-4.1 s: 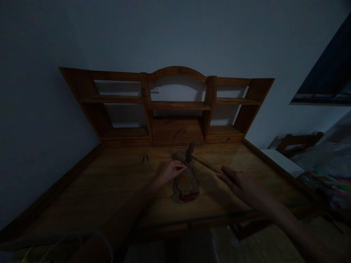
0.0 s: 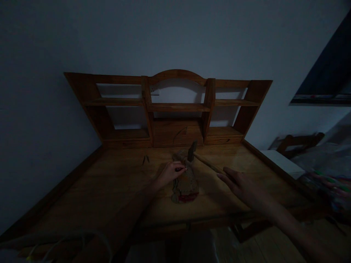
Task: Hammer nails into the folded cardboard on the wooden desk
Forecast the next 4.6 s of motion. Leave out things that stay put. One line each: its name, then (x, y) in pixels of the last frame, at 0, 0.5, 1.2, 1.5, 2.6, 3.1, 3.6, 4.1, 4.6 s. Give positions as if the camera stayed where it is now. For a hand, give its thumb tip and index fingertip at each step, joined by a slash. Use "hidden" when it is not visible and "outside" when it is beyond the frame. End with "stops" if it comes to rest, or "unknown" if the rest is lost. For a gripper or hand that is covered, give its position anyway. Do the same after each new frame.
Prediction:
hammer with wooden handle: (212, 167) (208, 169) (207, 169) (210, 170) (225, 175) stops
left hand: (186, 170)/(187, 171) (186, 170)/(187, 172) (186, 170)/(187, 172) (185, 168)/(185, 170) (178, 166)/(188, 163) (153, 151)/(151, 147) (150, 157)/(146, 159) (147, 158)/(145, 161) (152, 155)/(151, 160)
right hand: (221, 176)/(222, 180) (218, 179)/(219, 181) (217, 179)/(219, 183) (220, 180)/(221, 183) (234, 186)/(230, 192) (233, 186)/(229, 192) stops

